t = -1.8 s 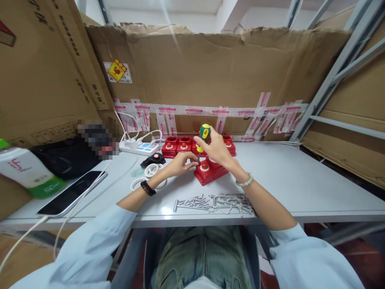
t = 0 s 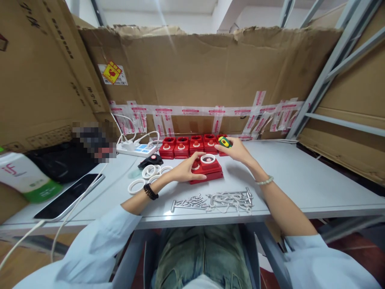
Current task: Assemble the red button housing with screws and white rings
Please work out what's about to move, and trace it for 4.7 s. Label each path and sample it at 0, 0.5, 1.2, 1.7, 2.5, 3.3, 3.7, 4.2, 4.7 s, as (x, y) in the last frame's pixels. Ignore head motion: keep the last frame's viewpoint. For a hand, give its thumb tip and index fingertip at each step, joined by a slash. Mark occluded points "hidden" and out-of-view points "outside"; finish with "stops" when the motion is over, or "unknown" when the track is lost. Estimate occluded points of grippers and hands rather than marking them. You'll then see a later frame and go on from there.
green and yellow screwdriver: (224, 143) (217, 151) (217, 150) (216, 151) (211, 148) (212, 142) (216, 144) (217, 142) (218, 142)
red housing cover: (205, 165) (189, 146) (192, 161) (186, 164) (186, 164) (186, 164) (186, 164) (186, 164) (192, 160)
black button switch: hidden (208, 163) (208, 164) (202, 165) (192, 163) (164, 166) (152, 167) (153, 160) (153, 160)
white plastic ring: (208, 159) (188, 138) (191, 156) stops
left hand: (206, 178)/(206, 155) (191, 156)/(186, 137) (193, 165)/(191, 151) (207, 160)/(206, 151) (137, 175)/(133, 172) (171, 171)/(170, 163) (158, 169)/(157, 162) (154, 150)/(153, 147) (196, 162)/(194, 153)
right hand: (214, 145)/(222, 148) (206, 161)/(211, 155) (207, 158)/(213, 154) (204, 160)/(207, 153) (200, 159)/(203, 148) (203, 147)/(207, 144) (208, 149)/(211, 145) (209, 147)/(213, 144) (208, 145)/(213, 144)

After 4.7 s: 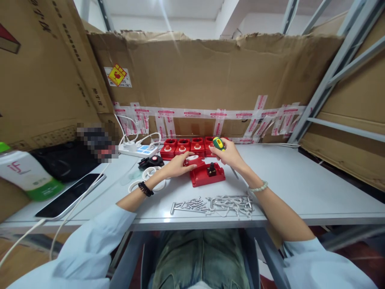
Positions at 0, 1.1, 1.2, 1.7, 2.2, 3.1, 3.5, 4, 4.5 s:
green and yellow screwdriver: (219, 144) (220, 167) (219, 164) (208, 159) (215, 155) (213, 156) (213, 157) (213, 160) (222, 150)
red housing cover: (193, 162) (203, 162) (202, 162) (196, 155) (202, 151) (201, 152) (201, 153) (200, 153) (212, 149)
white plastic ring: (192, 157) (197, 152) (197, 152) (189, 153) (196, 150) (195, 152) (194, 152) (182, 149) (167, 171)
left hand: (197, 165)/(195, 155) (199, 157)/(198, 146) (199, 157)/(198, 146) (193, 142)/(193, 159) (197, 162)/(198, 143) (198, 161)/(200, 148) (195, 159)/(195, 143) (180, 140)/(188, 150) (170, 176)/(172, 163)
right hand: (209, 148)/(214, 147) (204, 147)/(204, 155) (204, 149)/(204, 151) (196, 166)/(198, 138) (199, 166)/(207, 137) (198, 167)/(206, 138) (198, 166)/(207, 138) (198, 169)/(204, 139) (205, 154)/(214, 132)

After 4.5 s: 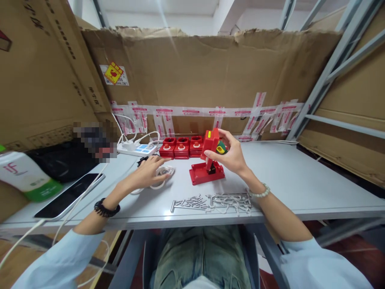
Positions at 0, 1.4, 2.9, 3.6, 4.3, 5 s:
green and yellow screwdriver: (221, 148) (224, 160) hidden hidden hidden hidden
red housing cover: (211, 146) (200, 151) (206, 150) (206, 154) stops
white plastic ring: (167, 169) hidden (167, 171) (196, 151) stops
left hand: (170, 174)/(171, 162) (199, 166)/(195, 144) (169, 177)/(166, 169) (199, 160)/(196, 142) (200, 162)/(197, 145) (199, 163)/(198, 139)
right hand: (204, 152)/(213, 130) (222, 163)/(223, 160) (202, 161)/(203, 146) (202, 167)/(204, 145) stops

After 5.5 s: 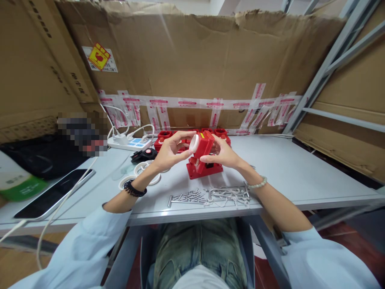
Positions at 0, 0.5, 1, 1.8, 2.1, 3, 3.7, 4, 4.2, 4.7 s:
left hand: (194, 152)/(196, 134) (194, 149)/(195, 134) (194, 147)/(194, 137) (194, 145)/(194, 139) (195, 150)/(196, 135) (194, 148)/(194, 131) (189, 141)/(193, 134) (191, 144)/(193, 132) (195, 151)/(195, 134) (192, 144)/(194, 136)
right hand: (200, 160)/(199, 140) (199, 164)/(201, 138) (199, 165)/(202, 135) (199, 161)/(202, 133) (198, 165)/(202, 133) (200, 158)/(198, 140) stops

